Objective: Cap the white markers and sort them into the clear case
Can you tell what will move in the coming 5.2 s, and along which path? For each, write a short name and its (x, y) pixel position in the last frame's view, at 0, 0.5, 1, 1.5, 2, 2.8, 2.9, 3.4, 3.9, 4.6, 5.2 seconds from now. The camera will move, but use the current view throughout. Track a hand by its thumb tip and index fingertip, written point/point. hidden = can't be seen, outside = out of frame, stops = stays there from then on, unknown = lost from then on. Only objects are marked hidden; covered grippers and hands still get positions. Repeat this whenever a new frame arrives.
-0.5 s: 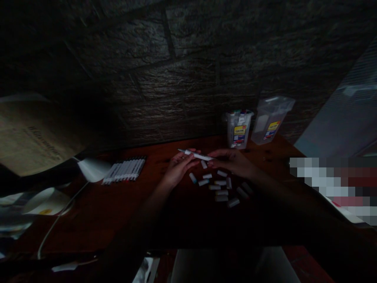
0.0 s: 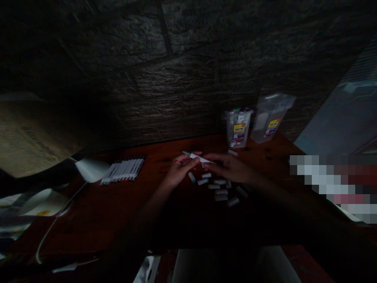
white marker: (199, 158) (211, 147) (226, 141) (222, 143) (219, 145) (217, 146) (216, 147) (214, 150) (220, 142) (200, 160) (185, 147)
left hand: (198, 160)/(201, 154) (196, 153)/(198, 154) (196, 153)/(197, 158) (194, 152)/(195, 157) (196, 153)/(196, 158) (196, 153)/(197, 158) (196, 153)/(196, 159) (197, 154)/(197, 159) (196, 154)/(197, 159) (195, 153)/(199, 159) (184, 147)/(184, 144)
right hand: (206, 167)/(198, 162) (212, 149)/(209, 153) (228, 134)/(220, 147) (223, 137)/(224, 153) (219, 141)/(215, 149) (217, 144)/(212, 148) (217, 144)/(211, 149) (216, 144)/(211, 155) (221, 138)/(223, 154) (207, 168)/(201, 158) (215, 150)/(214, 146)

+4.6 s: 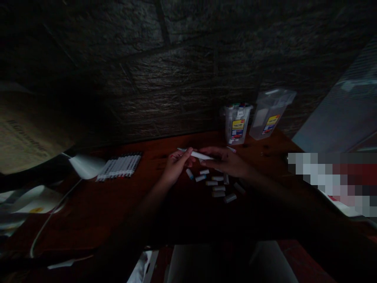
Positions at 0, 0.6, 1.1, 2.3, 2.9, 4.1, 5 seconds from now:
white marker: (197, 155) (182, 142) (188, 141) (192, 149) (199, 145) (218, 141) (214, 141)
left hand: (192, 148)/(196, 154) (181, 142)/(181, 138) (193, 151)/(195, 141) (199, 159)/(196, 157) (194, 151)/(194, 150) (192, 148)/(193, 151) (192, 173)/(196, 169)
right hand: (204, 163)/(198, 153) (213, 144)/(212, 140) (209, 149)/(207, 146) (205, 157)/(199, 157) (206, 155)/(203, 152) (217, 135)/(213, 150) (214, 139)/(214, 149)

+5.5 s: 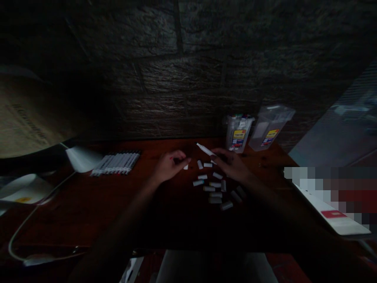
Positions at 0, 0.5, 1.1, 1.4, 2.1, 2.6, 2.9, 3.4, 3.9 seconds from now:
white marker: (210, 153) (204, 159) (210, 161) (213, 154) (232, 147) (234, 154) (232, 154) (237, 155) (242, 154)
white marker cap with teal end: (186, 166) (184, 149) (198, 157) (204, 147) (238, 135) (244, 142) (237, 139) (247, 142) (253, 143)
left hand: (191, 161)/(186, 162) (183, 145)/(183, 146) (196, 160)/(198, 153) (197, 159)/(198, 152) (194, 156)/(195, 154) stops
right hand: (211, 156)/(208, 153) (207, 164)/(202, 159) (206, 163)/(200, 157) (211, 156)/(205, 148) (252, 131)/(227, 147) (257, 129)/(237, 155) (241, 130)/(228, 150) (257, 129)/(244, 154) (264, 129)/(249, 156)

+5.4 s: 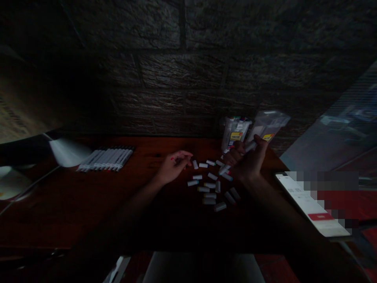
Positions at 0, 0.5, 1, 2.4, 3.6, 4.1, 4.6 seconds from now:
white marker: (238, 157) (229, 156) (232, 156) (221, 167) (215, 164) stops
white marker cap with teal end: (251, 145) (233, 141) (240, 143) (250, 166) hidden hidden hidden
white marker cap with teal end: (193, 183) (193, 183) (193, 183) (191, 161) (191, 160) (194, 156) (197, 160)
left hand: (190, 159)/(193, 158) (196, 168)/(198, 168) (197, 169)/(196, 174) (192, 161)/(192, 156) (193, 161)/(195, 152) (193, 159)/(190, 154) (198, 164)/(194, 157)
right hand: (259, 133)/(247, 155) (239, 132)/(229, 143) (250, 131)/(234, 150) (208, 171)/(211, 169) (207, 169)/(202, 164) (204, 168)/(199, 160) (204, 168)/(201, 161)

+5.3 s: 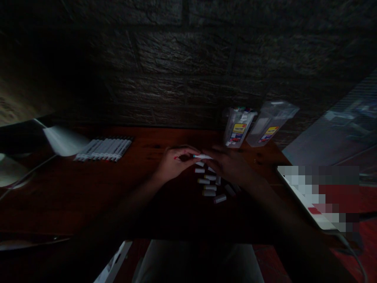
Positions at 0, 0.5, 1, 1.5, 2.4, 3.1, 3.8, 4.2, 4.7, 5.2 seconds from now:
white marker: (209, 157) (216, 148) (232, 145) (243, 151) (238, 148) (244, 153) (240, 147) (242, 153) (242, 152) (220, 146)
white marker cap with teal end: hidden hidden (228, 163) (229, 168) (231, 164) (228, 168) (230, 165) (228, 169) (228, 168) (203, 156)
white marker cap with teal end: (197, 156) (204, 142) (237, 125) (255, 135) (246, 128) (259, 138) (250, 129) (256, 136) (255, 135) (242, 134)
left hand: (200, 160)/(200, 157) (191, 144)/(192, 141) (190, 144)/(191, 145) (191, 146)/(192, 148) (191, 147)/(192, 149) (191, 148)/(192, 149) (191, 148)/(192, 149) (191, 147)/(191, 149) (191, 147)/(191, 148) (195, 151)/(199, 152)
right hand: (205, 162)/(200, 151) (211, 151)/(207, 144) (234, 131)/(226, 123) (265, 121)/(249, 141) (248, 123)/(240, 136) (266, 123)/(253, 142) (256, 120)/(246, 135) (263, 123)/(250, 141) (262, 122)/(250, 138) (234, 130)/(228, 133)

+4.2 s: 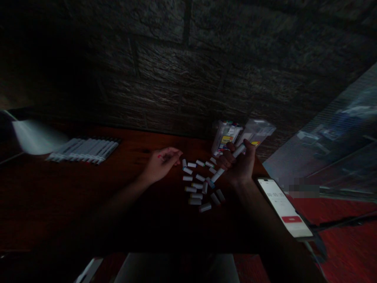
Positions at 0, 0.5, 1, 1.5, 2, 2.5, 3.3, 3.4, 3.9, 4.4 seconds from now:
white marker: (228, 164) (228, 163) (209, 156) (200, 153) (199, 150) (220, 138) (187, 153) (186, 156) (235, 137) (238, 115)
white marker cap with teal end: (215, 178) (215, 177) (192, 164) (187, 156) (181, 156) (202, 135) (173, 145) (174, 144) (248, 129) (247, 103)
white marker cap with teal end: (240, 149) (240, 148) (229, 146) (215, 149) (220, 144) (240, 143) (202, 162) (198, 167) (223, 144) hidden
left hand: (181, 155)/(181, 157) (181, 154)/(181, 156) (185, 159)/(188, 160) (184, 157)/(184, 164) (180, 150)/(181, 165) (182, 153)/(184, 153) (169, 139)/(171, 144) (171, 140)/(172, 144) (174, 141)/(172, 147) (170, 139)/(173, 148)
right hand: (247, 138)/(236, 153) (246, 137)/(236, 150) (222, 142)/(216, 144) (213, 147)/(212, 151) (217, 145)/(217, 145) (235, 141)/(239, 142) (198, 165)/(200, 159) (194, 168)/(193, 158) (220, 148)/(226, 142) (234, 117)/(238, 120)

